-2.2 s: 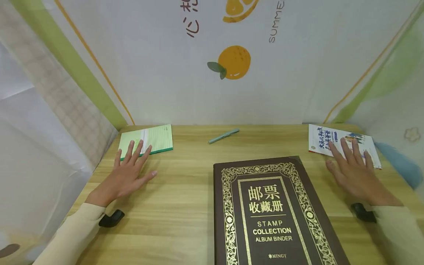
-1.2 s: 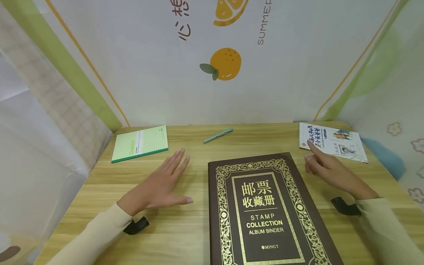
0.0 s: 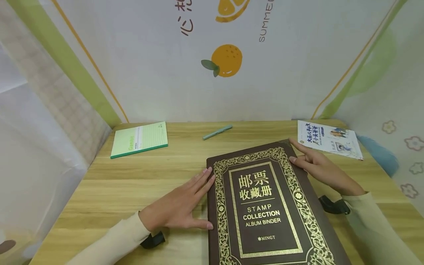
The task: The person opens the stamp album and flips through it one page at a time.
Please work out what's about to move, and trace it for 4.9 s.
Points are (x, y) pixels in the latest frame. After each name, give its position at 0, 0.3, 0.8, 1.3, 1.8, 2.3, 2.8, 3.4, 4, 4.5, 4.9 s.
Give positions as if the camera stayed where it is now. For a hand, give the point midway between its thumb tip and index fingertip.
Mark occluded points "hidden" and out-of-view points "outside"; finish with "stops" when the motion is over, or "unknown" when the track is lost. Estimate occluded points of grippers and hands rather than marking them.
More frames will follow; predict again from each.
brown stamp album binder: (265, 206) (263, 204) (258, 202) (253, 201) (249, 206) (246, 210) (245, 213) (246, 216) (240, 216) (227, 215) (222, 214)
left hand: (213, 201) (210, 201) (207, 203) (204, 203) (200, 204) (198, 204) (186, 172) (199, 154) (190, 159) (164, 162) (150, 165)
right hand: (291, 146) (286, 132) (269, 121) (256, 116) (227, 147) (204, 179) (202, 189) (199, 191) (206, 190) (229, 189) (233, 192)

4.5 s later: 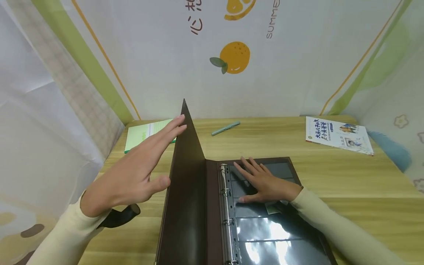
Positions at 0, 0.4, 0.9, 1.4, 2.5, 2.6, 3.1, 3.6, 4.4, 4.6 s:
left hand: (178, 149) (165, 152) (159, 156) (151, 161) (156, 191) (162, 195) (195, 216) (198, 219) unknown
right hand: (237, 182) (241, 186) (253, 184) unknown

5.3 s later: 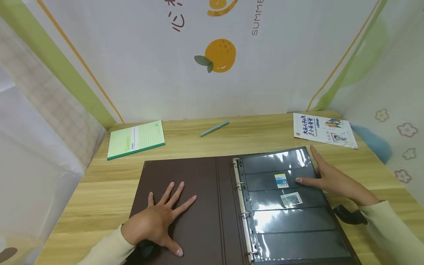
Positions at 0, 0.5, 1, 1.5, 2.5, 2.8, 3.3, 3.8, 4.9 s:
right hand: (305, 162) (314, 185) (324, 178) (305, 158) (258, 165) (245, 184) (241, 190) (235, 191) (262, 184)

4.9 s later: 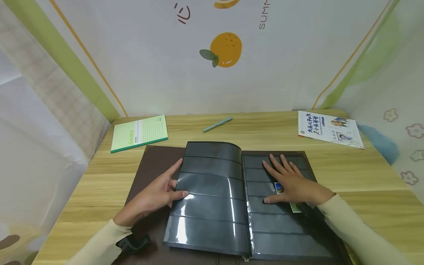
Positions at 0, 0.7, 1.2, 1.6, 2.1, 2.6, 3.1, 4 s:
left hand: (184, 176) (184, 175) (173, 179) (173, 183) (181, 185) (183, 201) stops

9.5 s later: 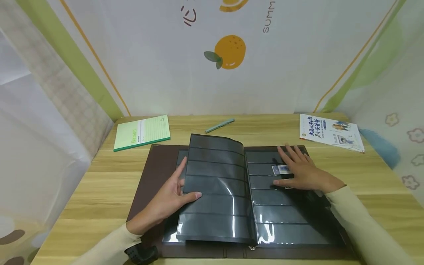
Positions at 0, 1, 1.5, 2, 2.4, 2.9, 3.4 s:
left hand: (192, 175) (177, 184) (178, 187) stops
right hand: (274, 166) (281, 168) (282, 167) (296, 159) (296, 159) (296, 157) (301, 146)

